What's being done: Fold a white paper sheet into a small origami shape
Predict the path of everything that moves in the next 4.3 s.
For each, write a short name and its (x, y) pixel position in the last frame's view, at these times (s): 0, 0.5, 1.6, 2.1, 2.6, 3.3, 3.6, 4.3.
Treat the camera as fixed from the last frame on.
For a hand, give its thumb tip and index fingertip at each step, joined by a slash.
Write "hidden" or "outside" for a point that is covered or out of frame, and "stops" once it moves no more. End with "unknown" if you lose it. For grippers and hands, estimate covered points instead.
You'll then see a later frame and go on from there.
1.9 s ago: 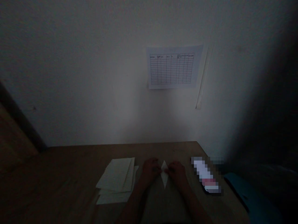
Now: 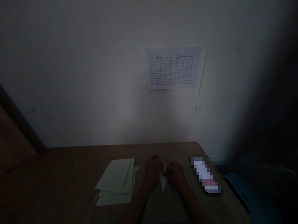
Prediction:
folded white origami paper: (163, 176) (163, 176) (165, 173) (165, 173) (166, 172) stops
left hand: (162, 166)/(162, 165) (161, 167)/(160, 166) (162, 171)/(163, 168) (162, 173)/(163, 165) (162, 172)/(162, 172) (162, 171)/(164, 169) (163, 173)/(163, 172) (163, 171)/(164, 169)
right hand: (165, 173)/(166, 174) (165, 173)/(167, 173) (170, 170)/(168, 165) (171, 169)/(169, 168) (171, 169)/(168, 170) (167, 172)/(165, 173) (167, 172)/(165, 173) (167, 169)/(165, 169)

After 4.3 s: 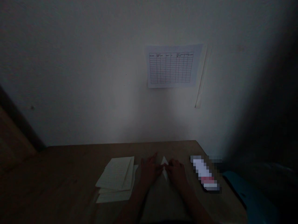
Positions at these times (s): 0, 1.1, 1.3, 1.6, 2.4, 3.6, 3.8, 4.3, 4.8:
left hand: (162, 169)/(163, 167) (163, 170)/(162, 158) (162, 170)/(161, 160) (162, 170)/(162, 168) (162, 169)/(163, 162) (163, 167)/(162, 164) (163, 167)/(163, 162) (161, 164)/(164, 158) (164, 171)/(163, 159)
right hand: (167, 167)/(164, 167) (168, 162)/(163, 157) (168, 163)/(165, 157) (170, 165)/(168, 165) (169, 165)/(166, 161) stops

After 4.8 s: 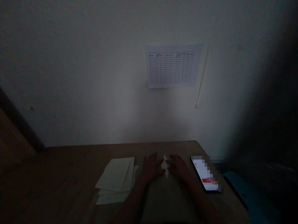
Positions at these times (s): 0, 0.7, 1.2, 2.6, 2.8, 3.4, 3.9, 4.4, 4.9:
right hand: (170, 169)/(166, 161) (169, 173)/(166, 161) (170, 179)/(167, 161) (169, 178)/(169, 160) (174, 168)/(169, 159) (173, 168)/(168, 164) (171, 172)/(168, 167) (170, 171)/(167, 171) (170, 169)/(168, 168)

